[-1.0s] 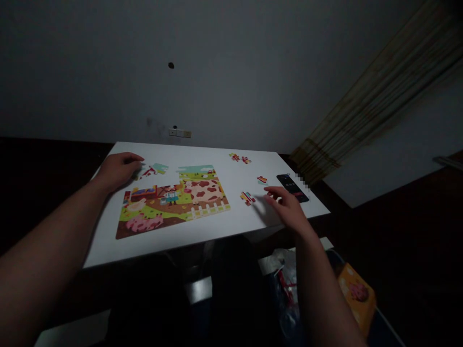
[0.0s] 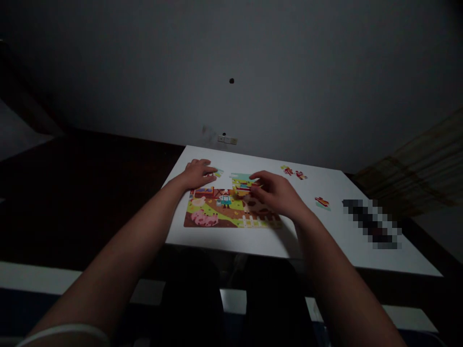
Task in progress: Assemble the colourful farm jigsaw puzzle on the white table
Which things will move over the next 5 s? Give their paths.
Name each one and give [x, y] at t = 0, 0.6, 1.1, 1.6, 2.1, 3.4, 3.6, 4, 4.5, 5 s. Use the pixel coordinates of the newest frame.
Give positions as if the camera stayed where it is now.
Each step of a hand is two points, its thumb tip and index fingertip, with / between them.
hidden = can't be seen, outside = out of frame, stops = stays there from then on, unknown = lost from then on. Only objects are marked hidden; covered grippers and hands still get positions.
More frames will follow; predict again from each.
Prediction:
striped barn puzzle piece: [247, 185] [213, 183] [219, 184] [218, 185] [218, 184] [218, 188] [213, 184] [203, 185] [202, 184] [208, 183]
sky and barn corner puzzle piece: [214, 173] [208, 168] [208, 168] stops
left hand: [215, 178]/[216, 170] [207, 171]/[210, 168] [206, 171]/[208, 164] [208, 170]/[208, 161] [209, 169]/[210, 163] [206, 171]/[209, 164] [206, 171]/[209, 164] stops
right hand: [252, 187]/[248, 180] [219, 183]/[216, 182] [223, 178]/[217, 178] [222, 178]/[217, 179] [220, 178]/[216, 178] [219, 182]/[218, 182] [215, 181]/[215, 179] [205, 176]/[203, 176] [205, 178]/[204, 176] [214, 181]/[209, 178]

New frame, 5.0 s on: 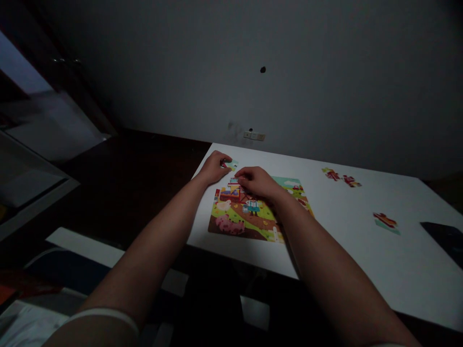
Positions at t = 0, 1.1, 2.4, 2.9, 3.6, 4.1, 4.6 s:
red roof and sky puzzle piece: [386, 223] [386, 223] [313, 188] [237, 169] [238, 172] [240, 177] [239, 177]
left hand: [230, 170]/[231, 162] [232, 167]/[231, 161] [230, 169]/[232, 162] [230, 169]/[232, 163] [228, 169]/[232, 163] [229, 168]/[233, 160] [228, 163]/[230, 153]
right hand: [240, 182]/[235, 179] [290, 166]/[281, 165] [314, 193]/[313, 182] [238, 173]/[237, 165] [237, 175]/[235, 169] [237, 177]/[236, 173] [246, 165]/[241, 161]

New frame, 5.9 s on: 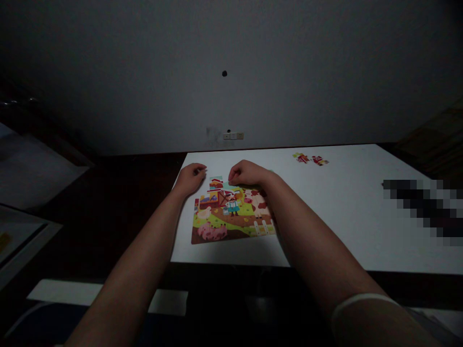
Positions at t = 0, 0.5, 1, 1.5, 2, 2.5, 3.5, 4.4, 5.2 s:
right hand: [231, 184]/[230, 183] [232, 182]/[230, 181] [232, 181]/[229, 180] [232, 186]/[229, 184] [232, 190]/[230, 186] [230, 177]/[230, 175] [229, 179]/[228, 178] [236, 174]/[231, 169] [236, 181]/[232, 177]

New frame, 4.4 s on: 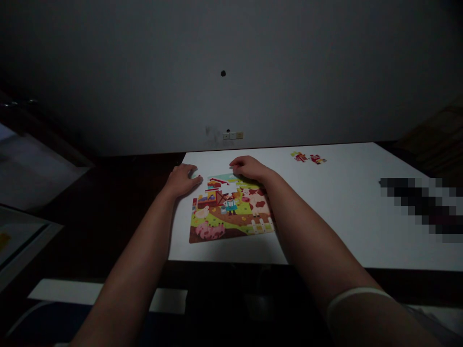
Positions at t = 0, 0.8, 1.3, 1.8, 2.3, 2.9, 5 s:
red and green puzzle piece: [299, 156] [299, 156] [299, 156] [299, 156] [299, 156] [299, 156] [206, 185]
sky and barn corner puzzle piece: [195, 174] [197, 177] [194, 178] [195, 179] [200, 178] [205, 179] hidden
left hand: [201, 178]/[196, 169] [201, 179]/[197, 173] [188, 172]/[191, 169] [198, 184]/[194, 178] [203, 183]/[205, 175] [205, 178]/[208, 174] [198, 174]/[204, 174]
right hand: [235, 173]/[230, 168] [234, 181]/[231, 176] [233, 176]/[231, 174] [233, 175]/[231, 174] [233, 174]/[231, 174] [233, 173]/[231, 173] [211, 190]/[204, 176]

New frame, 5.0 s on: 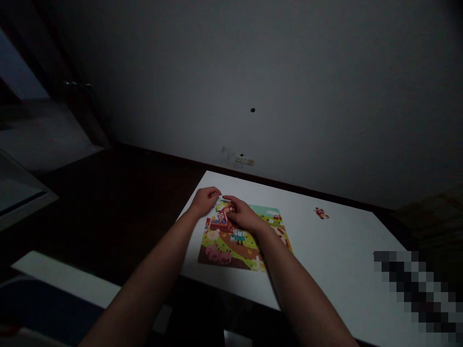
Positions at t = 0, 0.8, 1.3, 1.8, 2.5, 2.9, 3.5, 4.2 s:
red and green puzzle piece: [225, 210] [227, 207] [232, 199] [224, 201] [219, 211] [218, 212] [220, 210] [244, 213]
left hand: [217, 196]/[221, 196] [227, 199]/[227, 195] [227, 204]/[226, 198] unknown
right hand: [227, 214]/[222, 199] [229, 206]/[228, 193] [231, 201]/[233, 199] [230, 199]/[230, 203] [232, 200]/[231, 204] [232, 200]/[231, 203] [233, 200]/[231, 200] [244, 215]/[240, 212]

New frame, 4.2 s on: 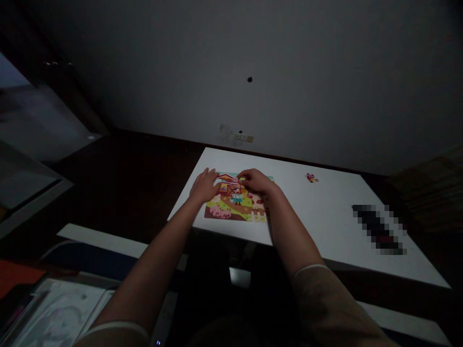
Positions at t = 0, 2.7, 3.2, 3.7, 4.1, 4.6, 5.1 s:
red and green puzzle piece: [241, 181] [267, 194] stops
red and yellow puzzle piece: [312, 178] [315, 187] [275, 181] [246, 188] stops
left hand: [220, 183]/[220, 174] [240, 187]/[238, 178] [224, 189]/[222, 178] [224, 189]/[223, 179] [224, 189]/[223, 179] [224, 189]/[223, 179] [251, 203]/[251, 187]
right hand: [241, 183]/[237, 180] [318, 196]/[310, 184] [281, 181]/[282, 176] [247, 188]/[243, 184] [247, 187]/[242, 184] [255, 187]/[253, 186] [318, 215]/[321, 220]

